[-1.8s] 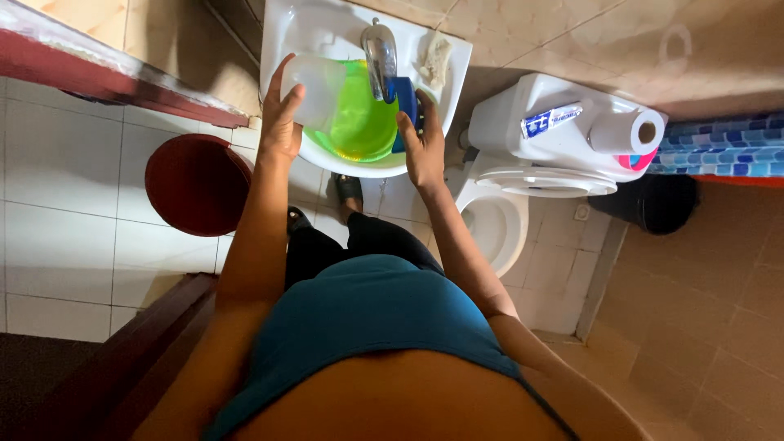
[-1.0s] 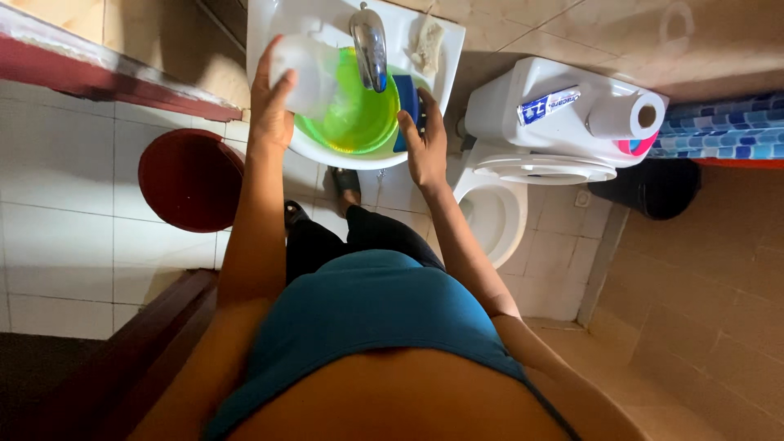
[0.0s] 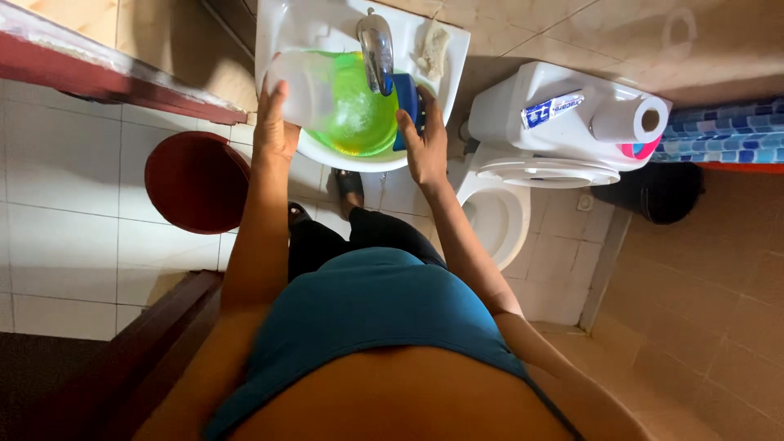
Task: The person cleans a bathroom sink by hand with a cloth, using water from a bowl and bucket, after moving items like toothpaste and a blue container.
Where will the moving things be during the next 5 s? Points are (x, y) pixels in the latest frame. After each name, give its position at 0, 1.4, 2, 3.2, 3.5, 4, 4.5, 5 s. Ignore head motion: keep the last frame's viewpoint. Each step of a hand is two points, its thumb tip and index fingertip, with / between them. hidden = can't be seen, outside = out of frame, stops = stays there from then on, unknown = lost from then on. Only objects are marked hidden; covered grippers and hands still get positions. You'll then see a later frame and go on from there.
translucent plastic container: (301, 88) (302, 85) (294, 88) (212, 108) (214, 110) (218, 109) (226, 114) (225, 119)
blue plastic lid: (407, 108) (328, 74) (319, 83) (243, 112) (246, 116) (250, 114) (259, 118) (257, 123)
left hand: (282, 89)/(278, 57) (285, 71)/(319, 60) (273, 69)/(306, 63) (191, 95)/(228, 83) (195, 98)/(230, 87) (201, 96)/(239, 88) (208, 96)/(244, 92) (206, 105)/(244, 99)
right hand: (400, 113)/(420, 88) (308, 93)/(356, 53) (298, 93)/(347, 60) (360, 105)/(371, 74) (369, 102)/(382, 80) (374, 87)/(379, 91) (365, 102)/(387, 80) (367, 96)/(364, 85)

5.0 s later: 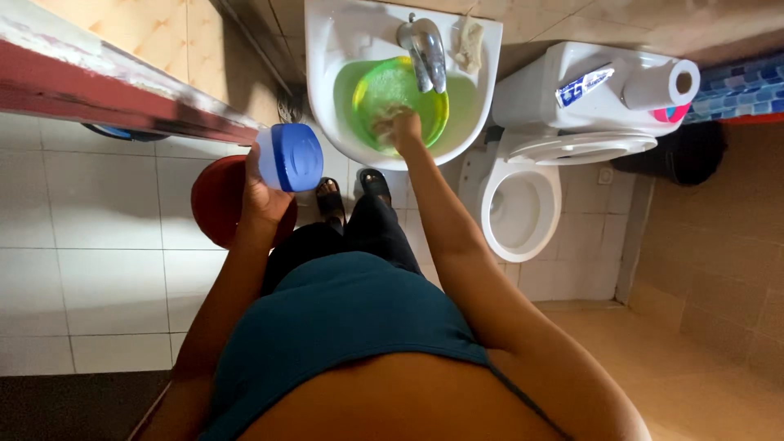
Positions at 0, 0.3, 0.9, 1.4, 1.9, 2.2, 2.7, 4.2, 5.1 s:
translucent plastic container: (268, 158) (268, 158) (269, 162) (268, 165) (271, 149) (279, 146) (393, 145) (602, 114) (602, 114)
blue plastic lid: (298, 157) (298, 157) (299, 161) (296, 162) (301, 149) (309, 152) (422, 158) (627, 114) (627, 114)
green and yellow bowl: (399, 105) (399, 105) (399, 105) (399, 105) (399, 105) (399, 105) (399, 105) (362, 142) (352, 151)
small beige cloth: (470, 44) (470, 44) (470, 44) (470, 44) (470, 44) (470, 44) (470, 44) (431, 93) (376, 137)
left hand: (252, 147)/(283, 135) (252, 148)/(281, 136) (249, 153)/(277, 139) (244, 156)/(273, 141) (243, 143)/(279, 129) (255, 142)/(286, 128) (393, 148)/(411, 146) (329, 152)/(324, 148) (326, 172)/(327, 181)
right hand: (392, 112)/(388, 102) (390, 102)/(399, 102) (390, 126)/(383, 99) (391, 111)/(382, 97) (428, 109)/(425, 108) (415, 116)/(413, 108) (443, 132)/(438, 133) (422, 102)/(414, 94) (371, 126)/(378, 122)

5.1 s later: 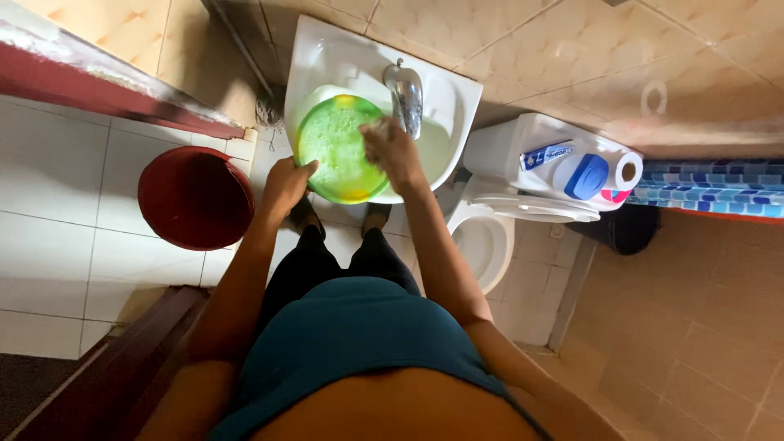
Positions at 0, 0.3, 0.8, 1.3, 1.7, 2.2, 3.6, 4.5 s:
green and yellow bowl: (344, 149) (333, 149) (311, 132) (306, 132) (308, 134) (304, 122) (323, 126) (320, 133)
small beige cloth: (374, 140) (398, 76) (405, 60) (415, 64) (438, 117) hidden hidden hidden
left hand: (316, 163)/(314, 173) (302, 164)/(300, 173) (278, 154)/(282, 159) (273, 151)/(276, 159) (279, 156)/(281, 158) (277, 149)/(281, 152) (295, 150)/(297, 152) (292, 158)/(292, 165)
right hand: (369, 130)/(376, 128) (400, 83)/(398, 66) (407, 57)/(419, 33) (410, 73)/(440, 54) (454, 91)/(432, 123) (449, 96)/(452, 82) (452, 134)/(457, 106) (432, 111)/(435, 78)

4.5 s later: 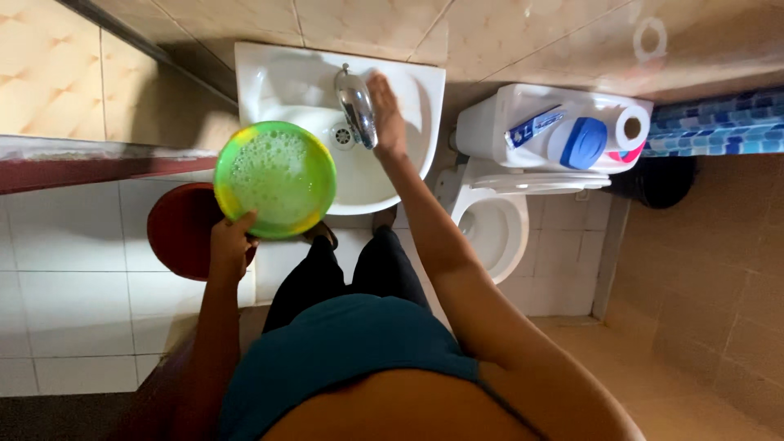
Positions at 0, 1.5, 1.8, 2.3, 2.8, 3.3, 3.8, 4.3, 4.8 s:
green and yellow bowl: (274, 179) (261, 183) (246, 181) (230, 184) (232, 186) (229, 200) (228, 208) (243, 218) (274, 256)
small beige cloth: hidden hidden hidden hidden hidden hidden hidden (321, 135) (354, 185)
left hand: (253, 212)/(257, 217) (234, 212)/(242, 215) (220, 218)/(228, 216) (206, 222)/(212, 219) (210, 223)/(218, 226) (209, 234)/(217, 237) (207, 245)/(216, 244) (228, 255)/(235, 256) (266, 293)/(273, 290)
right hand: (387, 120)/(379, 86) (315, 143)/(300, 145) (302, 116)/(307, 94) (298, 105)/(281, 80) (260, 125)/(249, 92) (265, 129)/(244, 98) (296, 101)/(282, 83) (318, 110)/(316, 108) (343, 145)/(343, 164)

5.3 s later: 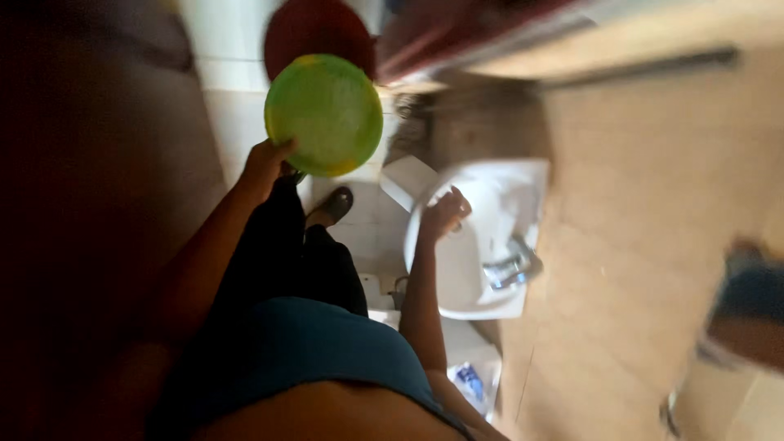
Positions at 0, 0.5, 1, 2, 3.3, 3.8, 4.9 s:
translucent plastic container: hidden hidden hidden hidden (472, 339) (448, 294) (432, 135)
blue plastic lid: hidden hidden hidden hidden (477, 343) (458, 308) (427, 265)
green and yellow bowl: (323, 115) (174, 190) (244, 163) (168, 155) stops
small beige cloth: hidden hidden hidden hidden (373, 225) (409, 233) (409, 233)
left hand: (293, 142)/(298, 146) (175, 216)/(178, 216) (242, 177)/(244, 181) (193, 173)/(203, 170) (371, 231)/(379, 219) (434, 311)/(438, 288) (441, 204)/(472, 142)
right hand: (442, 197)/(449, 193) (363, 325)/(378, 318) (340, 293)/(359, 290) (349, 316)/(367, 321) (472, 348)/(495, 370) (482, 343)/(485, 332) (425, 298)/(467, 286)

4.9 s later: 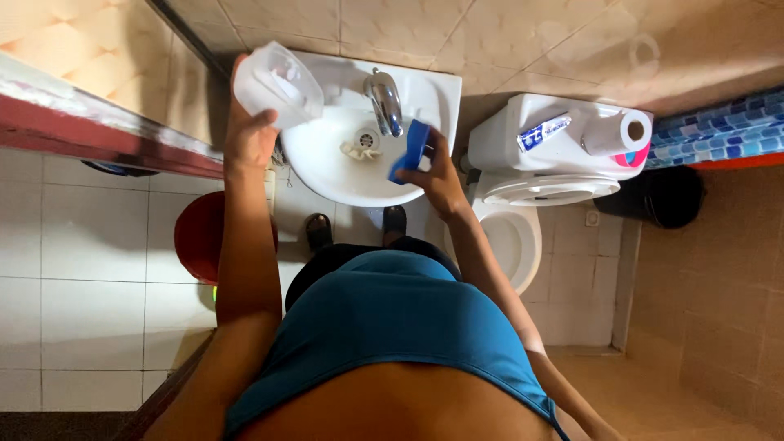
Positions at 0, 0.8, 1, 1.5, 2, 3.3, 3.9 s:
translucent plastic container: (278, 87) (332, 127) (339, 118) (316, 142) (279, 169) (265, 152) (356, 145)
blue plastic lid: (410, 152) (386, 152) (397, 150) (475, 87) (477, 82) (429, 165) (393, 133)
left hand: (278, 117)/(252, 56) (337, 168)/(317, 90) (335, 156)/(314, 82) (306, 168)/(302, 129) (272, 195)/(265, 155) (250, 176)/(254, 136) (352, 165)/(347, 113)
right hand: (398, 174)/(422, 124) (376, 185)/(395, 126) (389, 181)/(411, 124) (461, 112)/(493, 63) (457, 102)/(496, 57) (418, 180)/(437, 142) (379, 163)/(402, 96)

